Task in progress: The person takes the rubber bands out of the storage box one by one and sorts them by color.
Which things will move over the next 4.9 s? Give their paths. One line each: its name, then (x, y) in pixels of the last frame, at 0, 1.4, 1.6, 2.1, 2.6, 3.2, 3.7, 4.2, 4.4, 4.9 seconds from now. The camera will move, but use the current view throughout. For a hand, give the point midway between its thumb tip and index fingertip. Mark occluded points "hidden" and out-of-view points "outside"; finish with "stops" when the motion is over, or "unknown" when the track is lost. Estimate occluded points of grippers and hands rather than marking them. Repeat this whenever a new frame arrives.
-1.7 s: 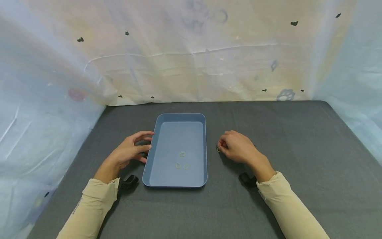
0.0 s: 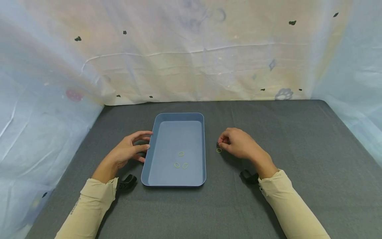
right hand: (218, 145) (193, 159) (191, 162) (185, 164) (184, 165) (184, 165) stops

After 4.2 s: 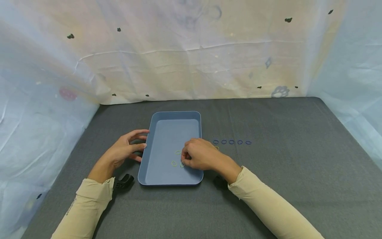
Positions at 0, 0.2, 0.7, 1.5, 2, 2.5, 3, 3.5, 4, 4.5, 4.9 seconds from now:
yellow rubber band: (182, 165) (182, 165) (184, 163) (193, 159) (205, 154) (212, 149) (216, 146) (220, 145) (222, 146) (224, 147) (225, 148)
right hand: (182, 163) (181, 162) (183, 161) (193, 158) (204, 154) (211, 149) (216, 146) (220, 145) (223, 145) (224, 146) (225, 148)

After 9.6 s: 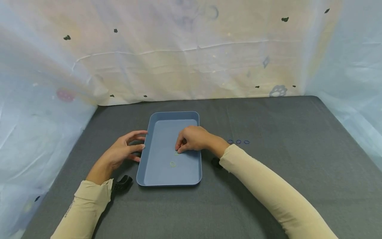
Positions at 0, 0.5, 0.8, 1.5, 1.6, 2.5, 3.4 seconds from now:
yellow rubber band: (177, 153) (178, 153) (178, 152) (181, 146) (184, 145) (207, 145) (213, 142)
right hand: (174, 152) (177, 153) (176, 150) (181, 145) (183, 146) (206, 145) (213, 141)

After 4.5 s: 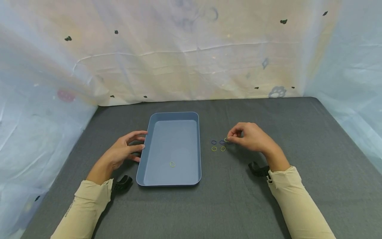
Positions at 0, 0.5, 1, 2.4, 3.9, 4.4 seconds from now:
yellow rubber band: (227, 140) (230, 144) (231, 147) (231, 148) hidden hidden
right hand: (226, 140) (230, 143) (231, 147) (230, 144) (216, 146) (208, 148)

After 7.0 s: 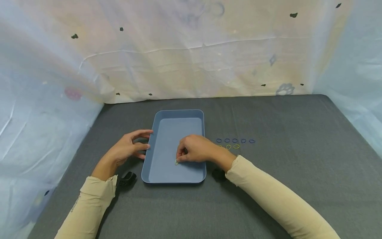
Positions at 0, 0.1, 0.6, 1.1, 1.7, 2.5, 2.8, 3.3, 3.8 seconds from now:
yellow rubber band: (177, 162) (177, 162) (178, 162) (182, 159) (199, 156) (215, 150) (220, 147) (228, 144) (237, 141)
right hand: (175, 162) (175, 162) (177, 161) (181, 160) (199, 158) (216, 152) (220, 150) (229, 145) (238, 143)

